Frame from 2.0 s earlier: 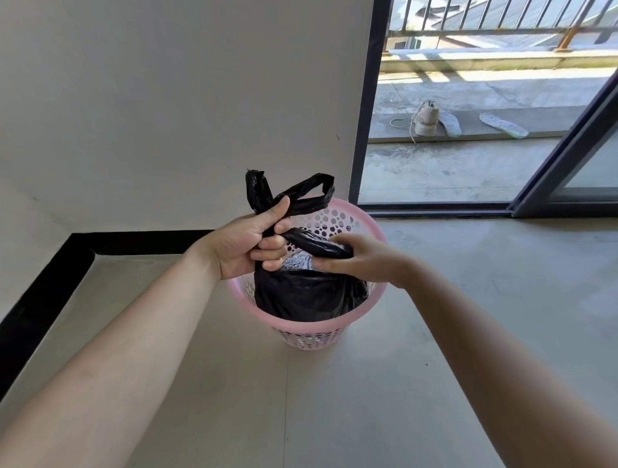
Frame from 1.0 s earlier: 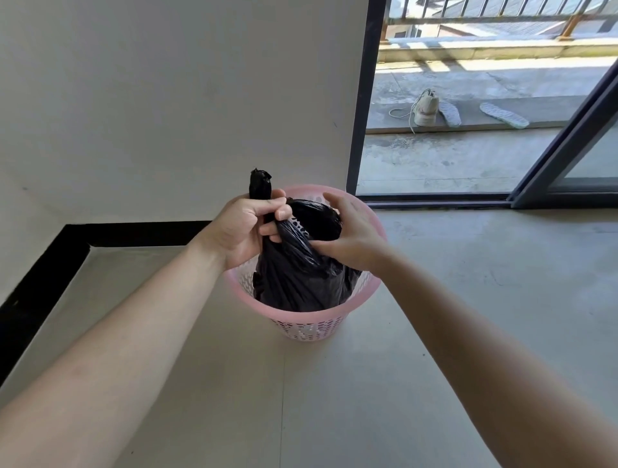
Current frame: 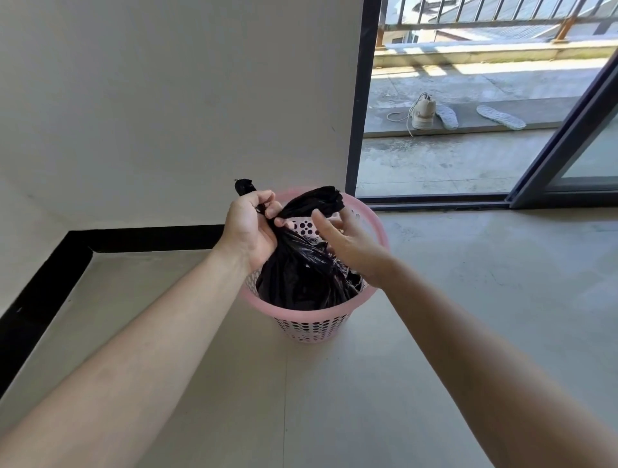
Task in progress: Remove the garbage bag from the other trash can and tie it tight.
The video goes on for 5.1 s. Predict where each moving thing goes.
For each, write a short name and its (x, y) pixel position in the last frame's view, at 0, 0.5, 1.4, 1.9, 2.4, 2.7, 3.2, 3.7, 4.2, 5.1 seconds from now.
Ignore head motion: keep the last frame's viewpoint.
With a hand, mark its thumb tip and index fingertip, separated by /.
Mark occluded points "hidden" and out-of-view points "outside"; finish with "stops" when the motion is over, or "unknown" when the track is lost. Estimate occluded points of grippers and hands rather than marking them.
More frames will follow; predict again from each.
filled black garbage bag: (303, 274) (311, 259) (314, 268) (319, 274) (318, 268) (316, 268) (318, 264) (317, 276) (317, 271) (313, 278)
left hand: (274, 199)/(272, 202) (242, 177)/(264, 185) (266, 179)/(276, 170) (291, 263)/(252, 248) (291, 213)/(293, 225) (268, 196)/(275, 213) (284, 207)/(296, 212) (305, 221)/(310, 222) (285, 222)/(297, 225) (294, 221)/(309, 229)
right hand: (308, 212)/(310, 208) (373, 187)/(368, 185) (357, 169)/(354, 176) (361, 205)/(355, 226) (346, 250)/(353, 242) (335, 247)/(348, 260) (335, 199)/(332, 206) (313, 240)/(334, 242) (328, 217)/(327, 223) (330, 225)/(318, 229)

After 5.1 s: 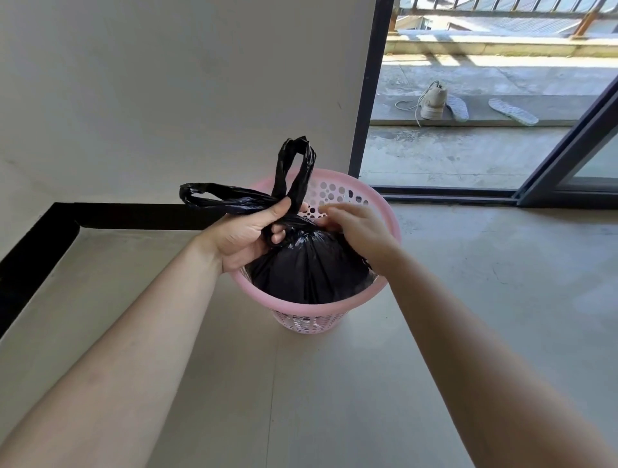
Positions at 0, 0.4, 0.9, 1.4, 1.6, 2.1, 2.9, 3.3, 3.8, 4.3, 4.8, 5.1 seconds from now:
filled black garbage bag: (309, 264) (320, 272) (313, 265) (310, 257) (312, 263) (308, 268) (308, 271) (301, 270) (305, 268) (306, 265) (316, 267) (315, 266)
left hand: (291, 201)/(308, 212) (320, 217)/(326, 234) (296, 197)/(302, 202) (300, 232)/(289, 213) (307, 237)/(296, 218) (292, 214)/(283, 210) (290, 211)/(295, 205) (288, 228)/(278, 206) (298, 218)/(292, 208) (254, 191)/(265, 196) (268, 208)/(254, 199) (278, 176)/(273, 135)
right hand: (330, 209)/(317, 213) (344, 151)/(326, 164) (352, 170)/(356, 181) (339, 195)/(323, 170) (327, 227)/(311, 204) (313, 237)/(312, 241) (304, 241)/(303, 229) (314, 247)/(303, 237) (309, 217)/(309, 219) (321, 219)/(325, 209) (348, 215)/(350, 211) (344, 204)/(348, 201)

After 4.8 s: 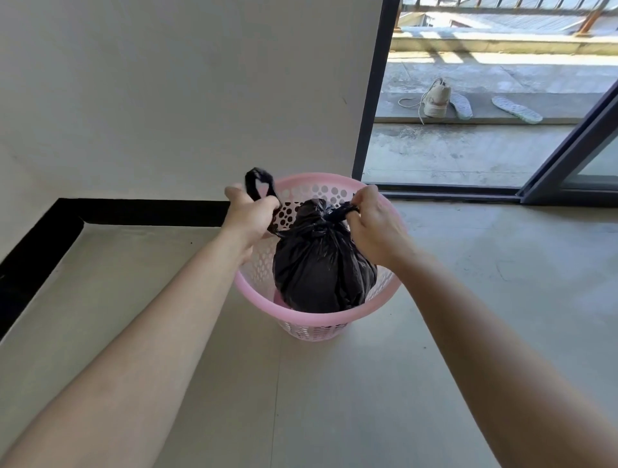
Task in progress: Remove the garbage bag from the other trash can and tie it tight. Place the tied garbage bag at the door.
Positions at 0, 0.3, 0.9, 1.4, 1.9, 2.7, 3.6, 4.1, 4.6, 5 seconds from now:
filled black garbage bag: (322, 262) (321, 261) (311, 280) (308, 20) hidden hidden hidden hidden hidden hidden
left hand: (274, 204)/(260, 195) (286, 171)/(281, 131) (290, 259)/(288, 242) outside unknown
right hand: (354, 211)/(356, 207) (350, 200)/(354, 197) (324, 261)/(320, 222) (354, 1)/outside unknown

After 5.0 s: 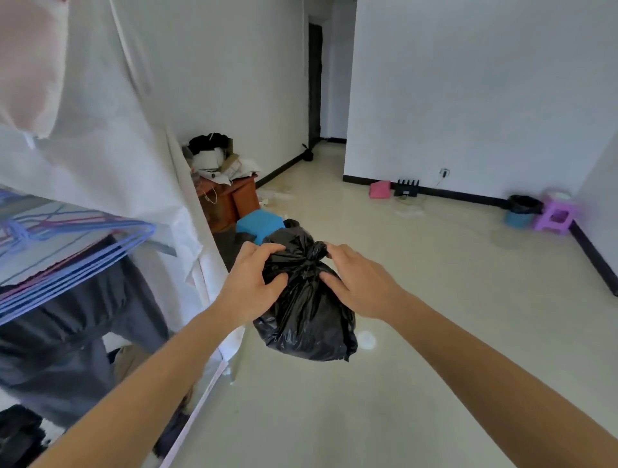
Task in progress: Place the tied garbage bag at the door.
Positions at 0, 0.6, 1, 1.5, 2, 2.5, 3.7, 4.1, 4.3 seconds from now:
filled black garbage bag: (304, 299) (339, 200) (325, 179) (329, 153) (328, 135) (320, 122) (310, 111) stops
left hand: (285, 274)/(286, 247) (331, 172)/(330, 158) (318, 154)/(316, 150) (324, 132)/(324, 128) (325, 118)/(325, 114) (317, 108)/(317, 105) (307, 100)/(307, 98) (308, 102)/(309, 100) (308, 105)/(309, 104)
right hand: (323, 271)/(324, 244) (348, 170)/(348, 160) (330, 150)/(331, 147) (334, 130)/(334, 128) (333, 116)/(333, 116) (323, 106)/(323, 105) (312, 100)/(312, 99) (313, 101)/(313, 101) (313, 104)/(313, 104)

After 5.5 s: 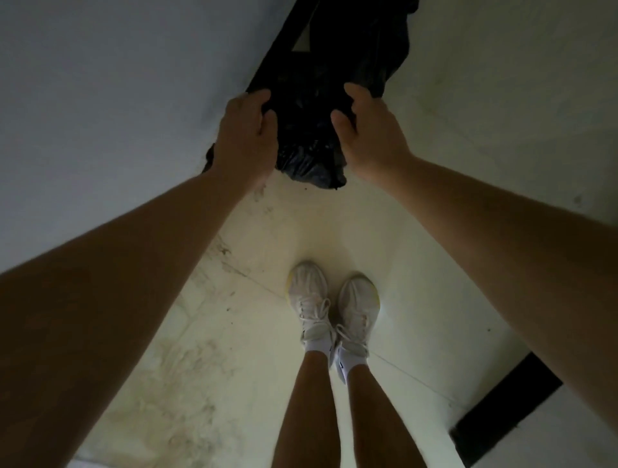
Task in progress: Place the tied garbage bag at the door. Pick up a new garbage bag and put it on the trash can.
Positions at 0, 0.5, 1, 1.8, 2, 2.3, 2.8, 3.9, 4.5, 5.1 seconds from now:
filled black garbage bag: (305, 124) (300, 139) (300, 139) (300, 139) (300, 139) hidden hidden hidden hidden hidden

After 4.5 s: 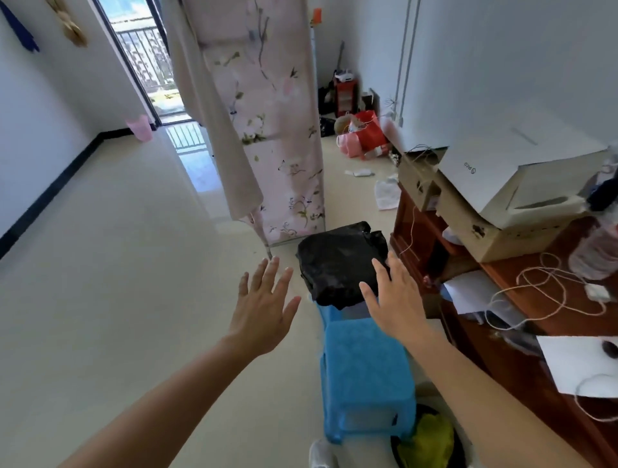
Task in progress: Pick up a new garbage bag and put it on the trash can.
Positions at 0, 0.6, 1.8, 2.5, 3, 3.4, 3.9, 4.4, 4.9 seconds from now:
empty black garbage bag: (342, 262) (342, 262) (343, 251) (244, 209) (87, 192) (62, 161) (79, 138) (77, 123) (102, 102)
left hand: (297, 296)/(289, 266) (334, 191)/(334, 187) (331, 243)/(334, 242) (216, 187)/(216, 180) (43, 196)/(32, 199) outside/(10, 126) (44, 134)/(53, 134) (51, 117)/(48, 117) (74, 92)/(79, 90)
right hand: (364, 283)/(378, 260) (367, 212)/(382, 206) (348, 254)/(351, 268) (256, 210)/(270, 213) (88, 177)/(96, 183) (83, 162)/(80, 164) (71, 127)/(75, 129) (80, 112)/(89, 111) (102, 88)/(111, 90)

